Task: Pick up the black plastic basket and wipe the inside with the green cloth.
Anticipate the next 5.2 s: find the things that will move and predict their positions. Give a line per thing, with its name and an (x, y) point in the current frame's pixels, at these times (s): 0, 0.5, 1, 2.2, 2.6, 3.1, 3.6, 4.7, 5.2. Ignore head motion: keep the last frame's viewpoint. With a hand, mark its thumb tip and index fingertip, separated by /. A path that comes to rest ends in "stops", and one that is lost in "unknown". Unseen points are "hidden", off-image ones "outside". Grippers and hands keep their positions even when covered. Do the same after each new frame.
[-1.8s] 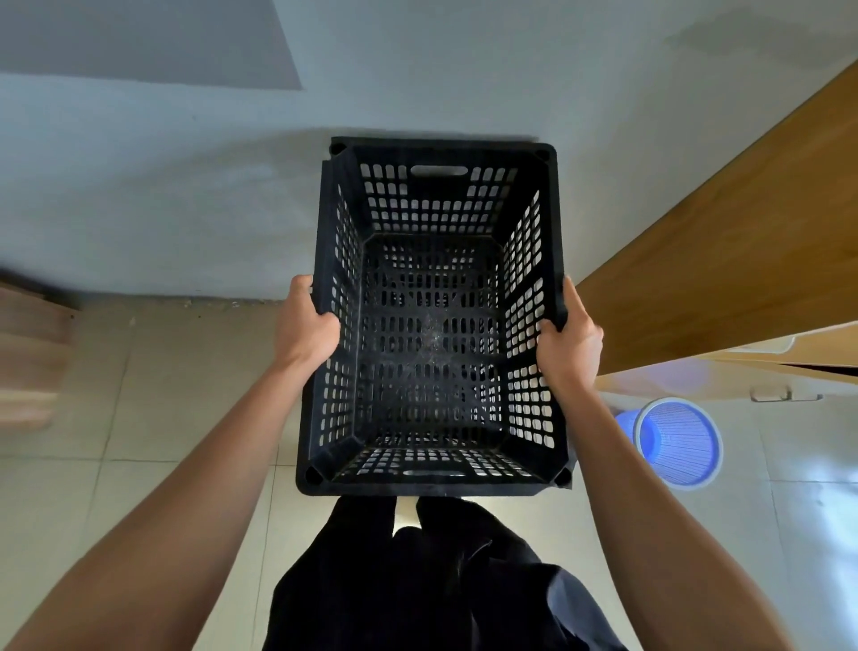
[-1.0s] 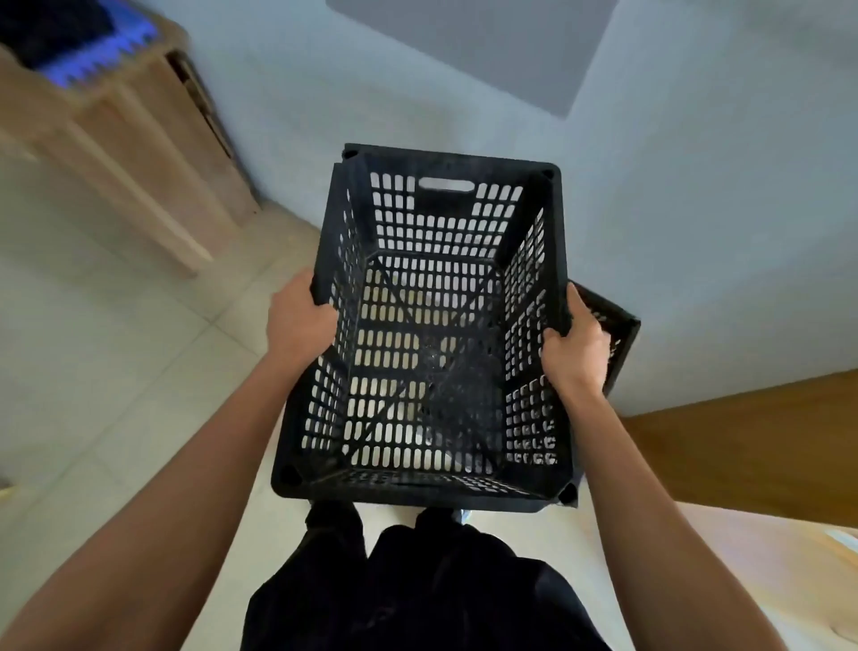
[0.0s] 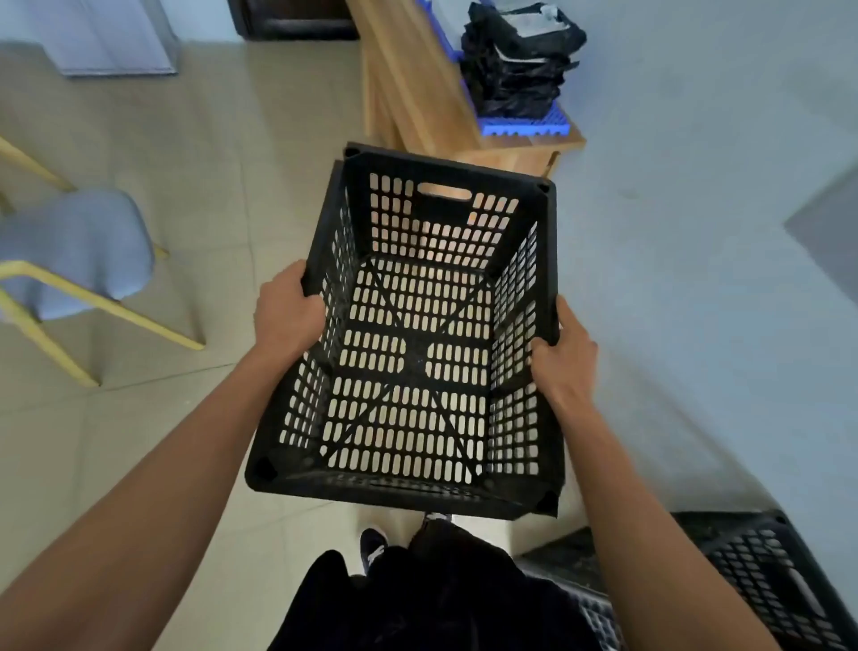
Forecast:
black plastic basket: (417, 338) (319, 256) (282, 182) (341, 35) (364, 22) (383, 8) (388, 4) (407, 3) (407, 3)
left hand: (315, 301)/(322, 282) (203, 223)/(209, 203) (171, 148)/(174, 130) outside outside outside outside outside outside
right hand: (537, 333)/(545, 292) (417, 219)/(413, 182) (359, 131)/(353, 91) outside outside outside outside outside outside

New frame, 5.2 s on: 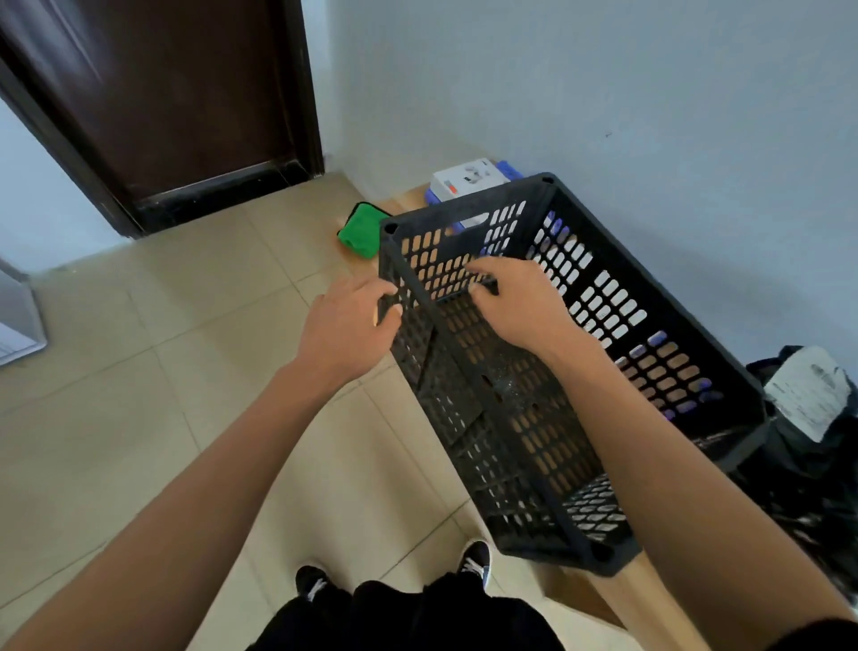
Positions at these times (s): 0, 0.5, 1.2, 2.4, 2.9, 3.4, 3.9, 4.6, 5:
green cloth with black trim: (363, 230) (363, 230) (363, 230) (352, 192) (363, 124) (398, 145) (450, 214) (527, 230) (549, 244)
left hand: (394, 304)/(391, 290) (285, 230)/(288, 223) (277, 210)/(283, 209) (292, 184)/(303, 190) (328, 135)/(342, 139) (385, 131)/(411, 116) (440, 165)/(454, 164) (523, 212)/(566, 194) (533, 220)/(574, 213)
right hand: (474, 279)/(467, 261) (319, 222)/(316, 207) (330, 232)/(336, 226) (364, 188)/(359, 179) (379, 107)/(374, 84) (402, 115)/(381, 79) (474, 274)/(457, 215) (553, 200)/(547, 211) (532, 235)/(560, 232)

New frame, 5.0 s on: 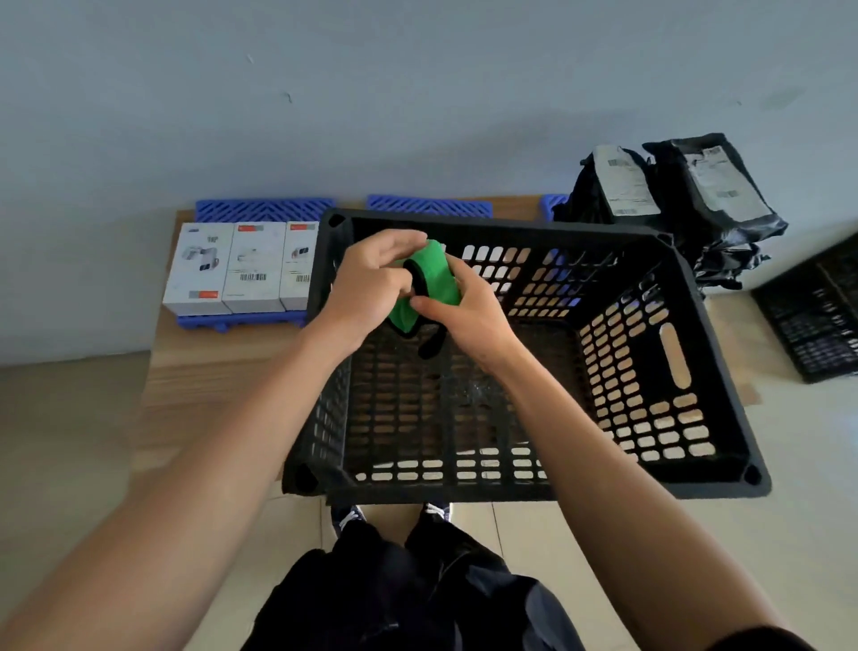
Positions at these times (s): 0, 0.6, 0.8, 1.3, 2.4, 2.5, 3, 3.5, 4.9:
black plastic basket: (516, 360) (510, 367) (510, 363) (512, 362) (511, 370) (514, 372) (509, 374) (501, 380) (456, 379)
green cloth with black trim: (425, 286) (375, 249) (336, 232) (314, 255) (351, 216) (368, 218) (490, 222) (508, 227) (658, 235)
left hand: (401, 289)/(422, 243) (326, 281)/(317, 242) (328, 299)/(325, 286) (325, 310)/(328, 312) (333, 271)/(325, 224) (330, 270)/(323, 223) (350, 275)/(347, 211) (432, 272)/(437, 215) (509, 269)/(507, 214)
right hand: (412, 300)/(422, 265) (381, 262)/(386, 241) (353, 271)/(339, 227) (349, 285)/(313, 269) (376, 240)/(350, 208) (394, 240)/(370, 207) (505, 248)/(492, 211) (522, 258)/(509, 216) (678, 257)/(662, 221)

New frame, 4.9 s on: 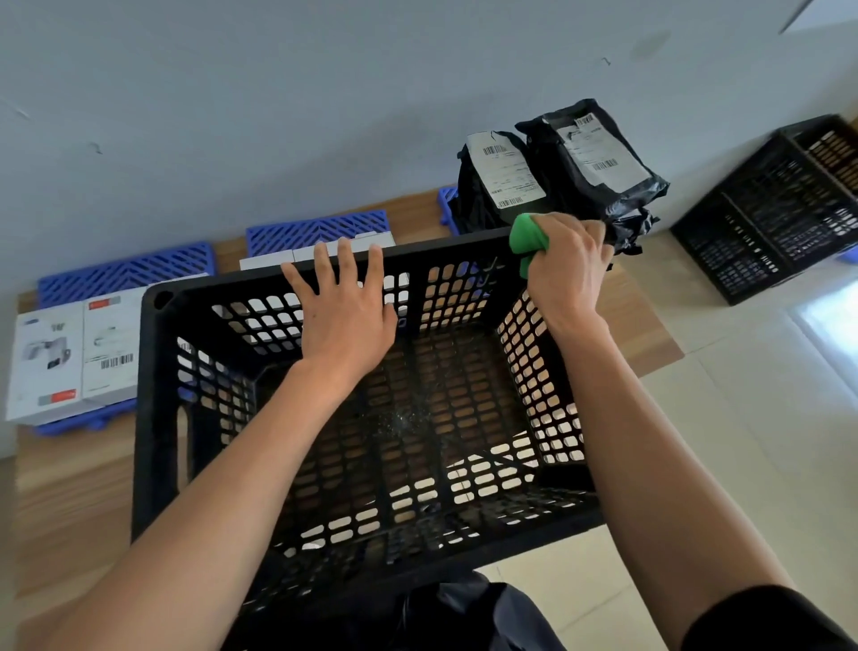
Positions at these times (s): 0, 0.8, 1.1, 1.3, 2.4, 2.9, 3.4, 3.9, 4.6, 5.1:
black plastic basket: (382, 409) (382, 412) (389, 411) (377, 427) (389, 471) (401, 450) (416, 472) (406, 507) (390, 534) (379, 547)
green cloth with black trim: (530, 238) (570, 309) (570, 308) (573, 318) (602, 387) (556, 286) (574, 319) (666, 467) (452, 563) (279, 622)
left hand: (387, 304)/(369, 245) (380, 308)/(371, 242) (458, 367)/(445, 318) (550, 524)/(534, 449) (515, 548)/(528, 511) (511, 536)/(530, 503) (508, 536)/(529, 504) (513, 547)/(509, 512) (284, 630)/(254, 608) outside/(140, 626)
right hand: (557, 255)/(535, 218) (587, 339)/(574, 293) (587, 342)/(575, 292) (588, 352)/(576, 302) (634, 420)/(616, 361) (583, 308)/(573, 258) (598, 339)/(582, 305) (694, 485)/(680, 478) (483, 590)/(456, 545) (322, 636)/(276, 606)

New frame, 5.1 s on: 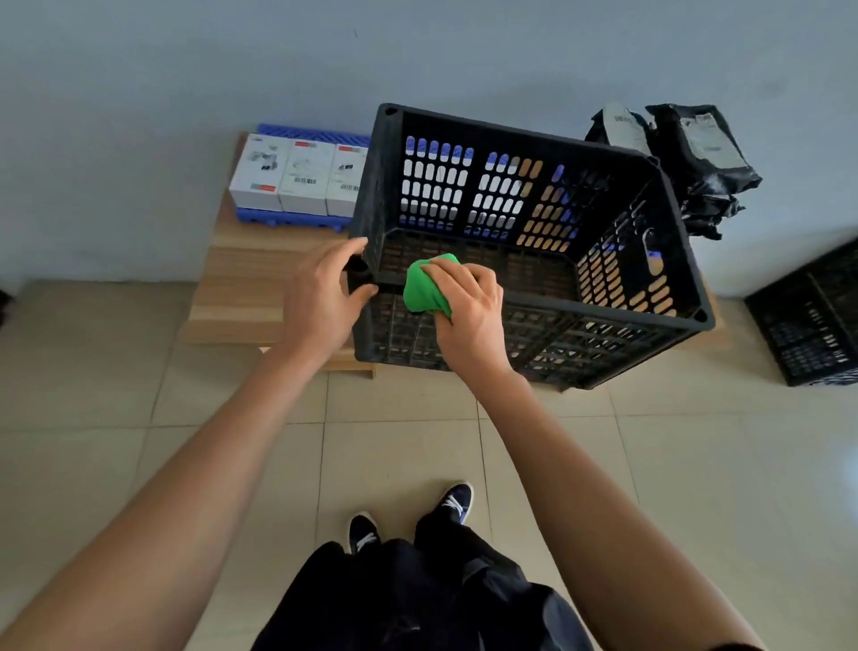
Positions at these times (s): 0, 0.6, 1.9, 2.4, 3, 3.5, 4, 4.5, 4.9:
black plastic basket: (509, 252) (515, 254) (546, 265) (558, 252) (511, 229) (514, 222) (522, 227) (512, 221) (512, 219)
green cloth with black trim: (428, 285) (393, 283) (617, 308) (498, 245) (416, 152) (384, 175) (407, 160) (385, 204) (395, 218)
left hand: (372, 290)/(360, 243) (358, 302)/(364, 249) (464, 309)/(443, 283) (428, 244)/(414, 219) (364, 179)/(350, 146) (367, 180)/(363, 154) (375, 188)/(373, 140) stops
right hand: (446, 310)/(432, 270) (422, 310)/(400, 269) (636, 334)/(626, 292) (503, 248)/(492, 226) (417, 149)/(417, 141) (388, 196)/(392, 166) (412, 175)/(418, 148) (393, 229)/(387, 212) (399, 232)/(394, 235)

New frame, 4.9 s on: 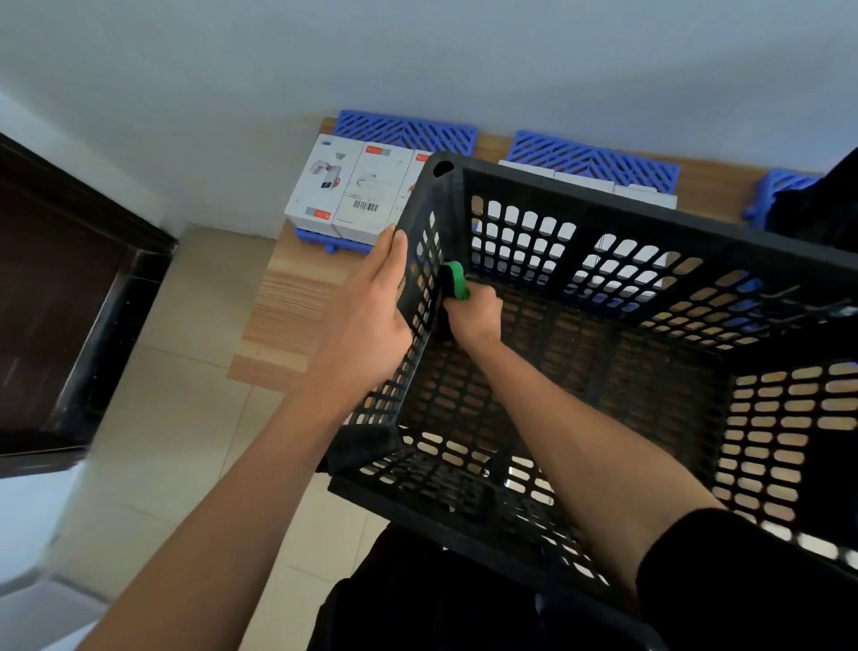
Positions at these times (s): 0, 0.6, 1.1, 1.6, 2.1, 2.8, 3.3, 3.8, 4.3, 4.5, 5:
black plastic basket: (597, 383) (585, 379) (584, 377) (593, 392) (593, 397) (591, 399) (598, 408) (590, 401) (571, 383) stops
green cloth with black trim: (454, 282) (434, 258) (437, 278) (451, 315) (424, 276) (412, 254) (390, 331) (430, 276) (441, 311) (440, 312) (421, 308)
left hand: (386, 302)/(394, 225) (383, 290)/(389, 232) (381, 291)/(389, 234) (378, 290)/(378, 241) (365, 317)/(368, 272) (347, 323)/(376, 281) (356, 317)/(374, 274) (374, 345)/(375, 277) (370, 343)/(378, 280) (366, 340)/(379, 279) (363, 338)/(380, 277)
right hand: (456, 304)/(450, 304) (425, 284)/(443, 250) (441, 314)/(435, 283) (453, 324)/(460, 299) (413, 296)/(421, 276) (406, 286)/(410, 257) (382, 374)/(375, 355) (420, 317)/(430, 265) (446, 352)/(439, 333) (452, 338)/(443, 325) (412, 356)/(410, 313)

